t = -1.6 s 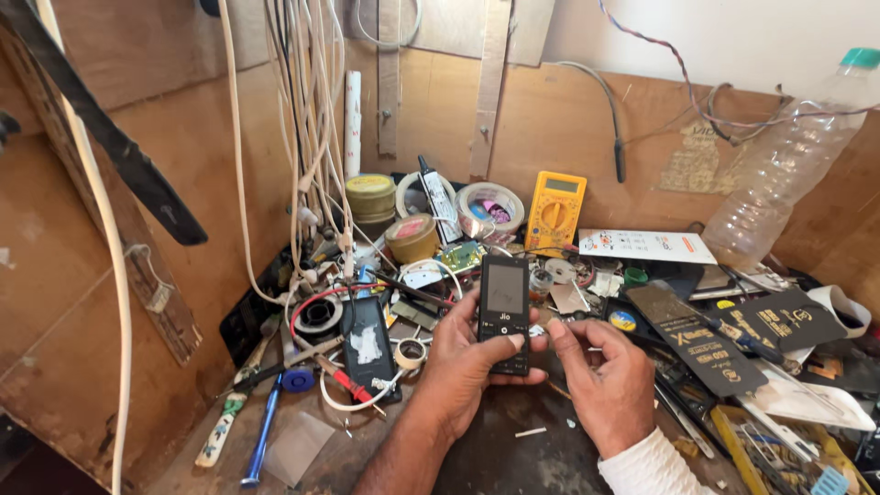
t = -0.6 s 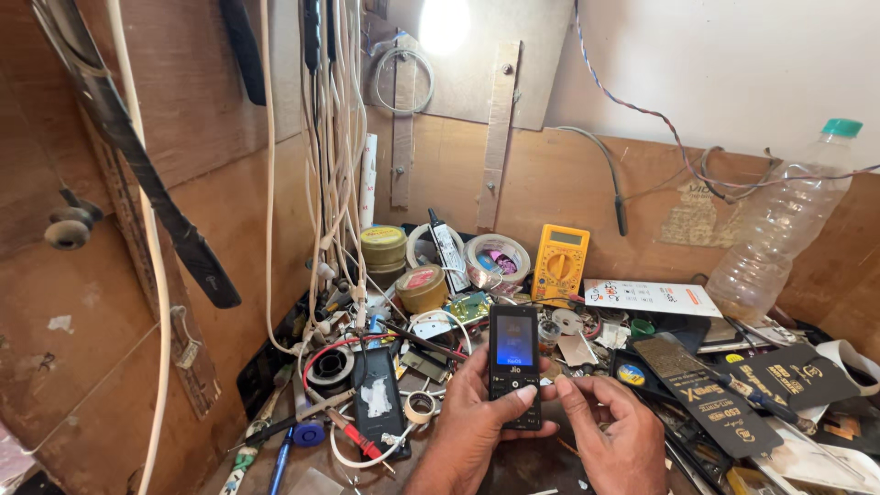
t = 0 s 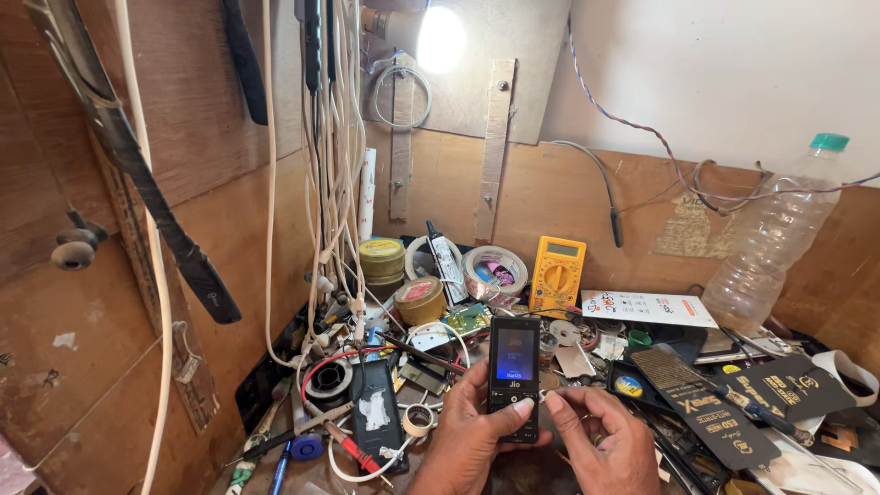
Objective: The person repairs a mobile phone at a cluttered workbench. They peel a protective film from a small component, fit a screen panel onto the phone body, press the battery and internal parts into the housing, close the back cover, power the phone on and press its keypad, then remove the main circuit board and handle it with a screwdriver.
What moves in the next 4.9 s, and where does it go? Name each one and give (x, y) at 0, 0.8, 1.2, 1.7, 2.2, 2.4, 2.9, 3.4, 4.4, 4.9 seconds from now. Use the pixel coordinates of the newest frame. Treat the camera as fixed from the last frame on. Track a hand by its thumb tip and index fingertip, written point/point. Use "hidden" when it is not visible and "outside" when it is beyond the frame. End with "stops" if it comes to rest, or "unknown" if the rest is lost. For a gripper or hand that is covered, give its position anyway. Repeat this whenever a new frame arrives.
black Jio keypad phone: (514, 378) (532, 388) (524, 384) (509, 368) (512, 369) (511, 370) (512, 372) (504, 362) (504, 351) (516, 364)
left hand: (531, 405)/(518, 360) (529, 404)/(530, 373) (516, 398)/(518, 372) (504, 388)/(495, 350) (507, 391)/(500, 351) (507, 388)/(499, 350) (506, 390)/(501, 355) (501, 380)/(492, 344) (501, 369)/(487, 331) (499, 372)/(504, 362)
right hand: (553, 400)/(556, 399) (559, 406)/(553, 400) (563, 396)/(556, 400) (562, 395)/(559, 402) (555, 396)/(558, 400) (555, 396)/(557, 400) (570, 383)/(569, 381) (568, 301)/(552, 298) (532, 372)/(523, 358) (545, 359)/(531, 357)

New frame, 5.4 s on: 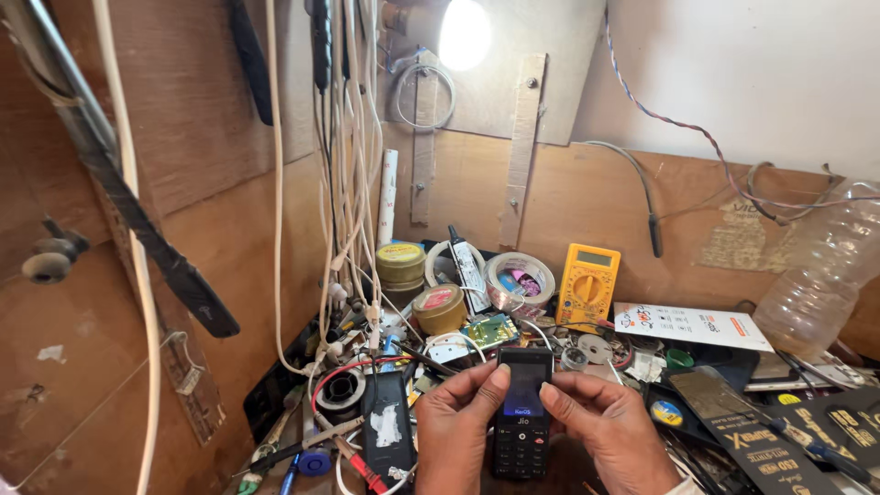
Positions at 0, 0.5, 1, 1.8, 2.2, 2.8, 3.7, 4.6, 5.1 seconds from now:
black Jio keypad phone: (523, 412) (520, 416) (541, 400) (521, 380) (517, 378) (522, 368) (522, 368) (516, 381) (528, 376)
left hand: (503, 373)/(504, 361) (497, 370)/(505, 367) (535, 433)/(530, 400) (522, 431)/(493, 360) (520, 431)/(488, 362) (520, 427)/(489, 347) (510, 424)/(493, 342) (525, 435)/(486, 358) (533, 436)/(499, 354)
right hand: (549, 396)/(534, 386) (550, 394)/(536, 388) (576, 374)/(558, 376) (548, 396)/(542, 391) (542, 398)/(534, 384) (548, 399)/(544, 376) (546, 397)/(542, 375) (538, 404)/(536, 388) (546, 395)/(542, 382)

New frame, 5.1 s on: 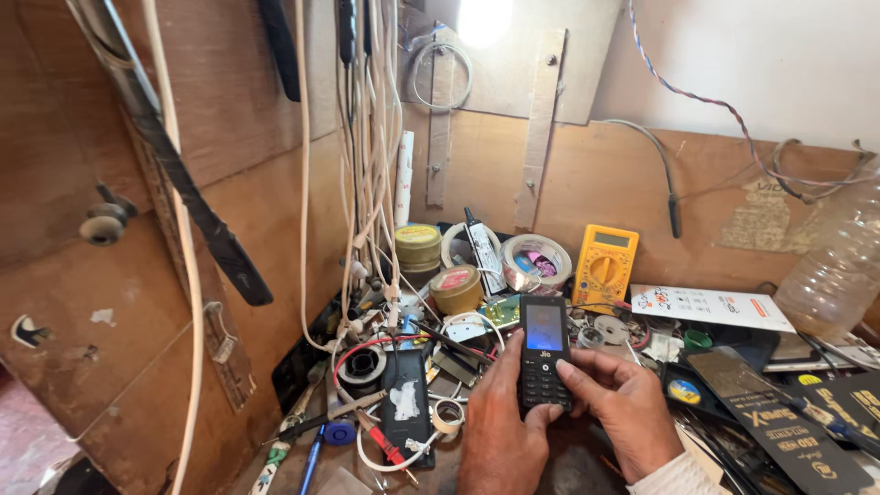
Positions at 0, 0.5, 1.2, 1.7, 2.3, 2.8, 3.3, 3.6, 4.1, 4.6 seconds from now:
black Jio keypad phone: (545, 353) (543, 350) (467, 274) (450, 283) (442, 286) (431, 295) stops
phone circuit board: (485, 319) (485, 319) (485, 319) (485, 319) (485, 319) (485, 319) (515, 307) (513, 301) (528, 269) (552, 377)
left hand: (551, 410)/(517, 331) (547, 390)/(522, 343) (456, 271)/(465, 273) (445, 278)/(445, 297) (452, 295)/(447, 297) (497, 322)/(481, 304) (521, 329)/(520, 290) (527, 328)/(524, 272) (564, 261)/(523, 224) (562, 344)/(585, 339)
right hand: (563, 373)/(559, 360) (567, 368)/(561, 357) (582, 355)/(583, 350) (603, 343)/(601, 343) (602, 347)/(601, 347) (602, 346)/(603, 346) (616, 337)/(617, 336) (621, 335)/(621, 335) (628, 335)/(627, 335) (630, 335)/(624, 340)

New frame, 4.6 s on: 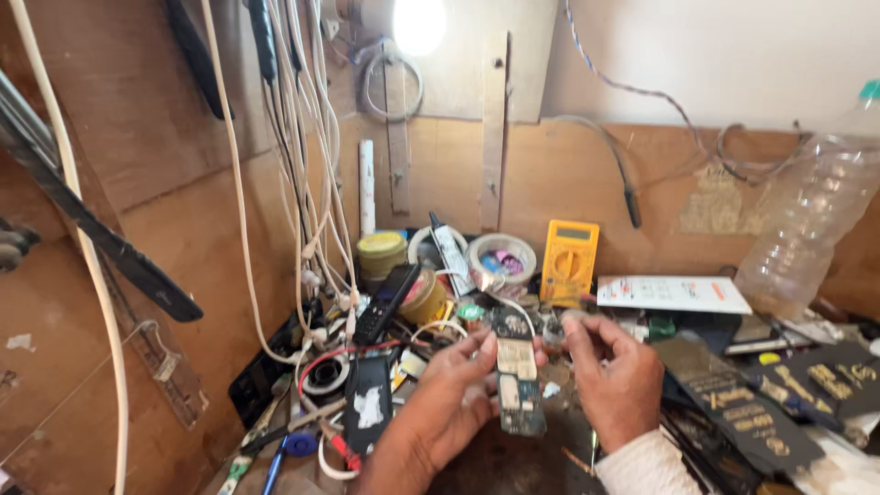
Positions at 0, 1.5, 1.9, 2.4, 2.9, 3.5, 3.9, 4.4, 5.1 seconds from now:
phone circuit board: (517, 371) (496, 360) (500, 359) (501, 353) (490, 363) (499, 378) (500, 383) (500, 383) (491, 377)
left hand: (497, 337)/(524, 331) (517, 383)/(474, 305) (516, 383)/(472, 302) (512, 382)/(468, 307) (474, 338)/(508, 338) (479, 352)/(521, 355) (486, 353)/(519, 360) (482, 356)/(517, 362) (471, 351)/(506, 357)
right hand: (570, 324)/(568, 329) (562, 342)/(565, 331) (541, 347)/(536, 342) (559, 335)/(539, 334) (565, 327)/(542, 335) (538, 343)/(538, 333) (527, 348)/(535, 343) (542, 348)/(546, 352) (548, 379)/(548, 366)

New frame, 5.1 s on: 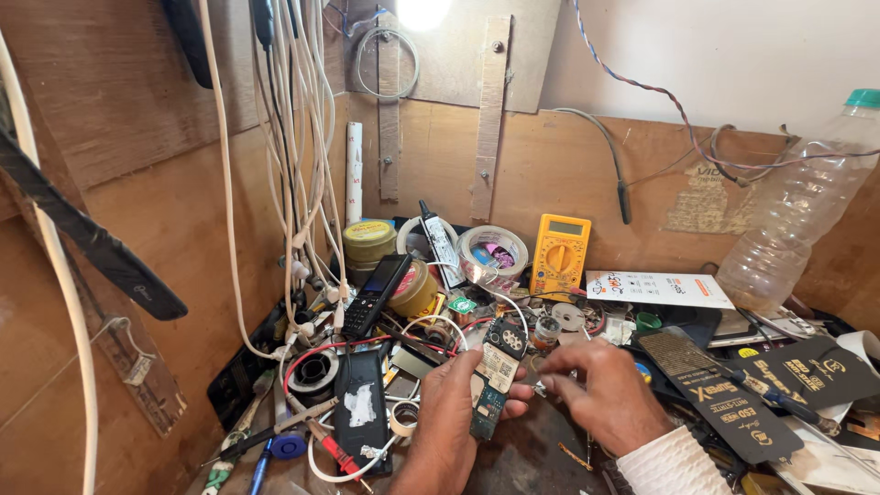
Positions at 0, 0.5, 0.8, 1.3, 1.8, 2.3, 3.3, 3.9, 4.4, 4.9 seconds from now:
phone circuit board: (496, 377) (505, 382) (510, 384) (503, 380) (500, 377) (499, 384) (499, 373) (511, 362) (517, 357) (516, 366)
left hand: (473, 349)/(507, 355) (487, 351)/(519, 369) (493, 352)/(524, 371) (483, 352)/(514, 366) (479, 350)/(512, 362) (479, 351)/(514, 358) (481, 348)/(516, 343) (530, 387)/(492, 313) (524, 374)/(504, 332) (502, 374)/(508, 343)
right hand: (549, 377)/(549, 364) (534, 359)/(542, 349) (535, 355)/(546, 352) (552, 363)/(560, 358) (563, 361)/(562, 354) (548, 349)/(560, 351) (539, 341)/(537, 360) (557, 330)/(543, 340) (562, 333)/(553, 334) (514, 368)/(537, 352)

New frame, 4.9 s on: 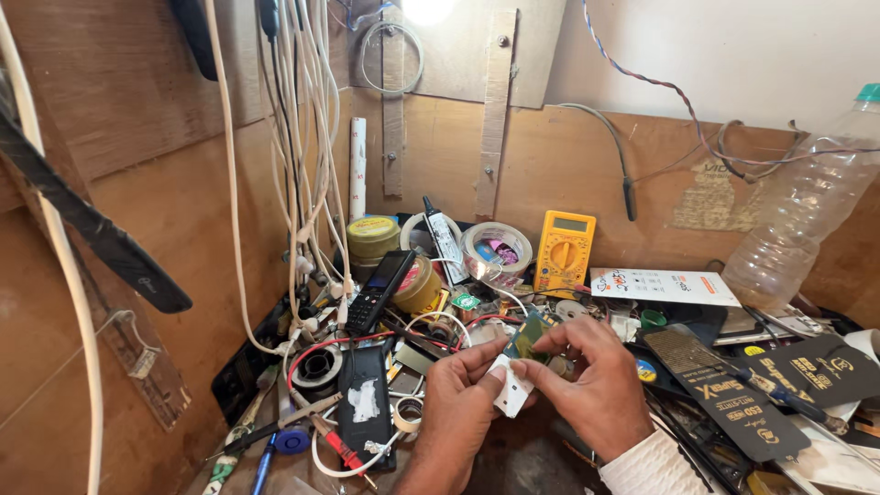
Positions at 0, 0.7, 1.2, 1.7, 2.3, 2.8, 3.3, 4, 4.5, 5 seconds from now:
phone circuit board: (521, 363) (526, 370) (526, 366) (519, 394) (499, 387) (503, 387) (514, 387) (518, 390) (525, 392) (526, 390)
left hand: (507, 371)/(513, 341) (511, 377)/(522, 354) (501, 376)/(512, 349) (532, 382)/(513, 340) (501, 371)/(472, 332) (499, 377)/(486, 342) (504, 375)/(491, 345) (511, 380)/(495, 353) (518, 382)/(500, 355) (520, 380)/(496, 360)
right hand: (519, 365)/(544, 349) (543, 358)/(557, 359) (536, 350)/(567, 321) (529, 364)/(523, 336) (578, 317)/(585, 312) outside outside outside outside outside

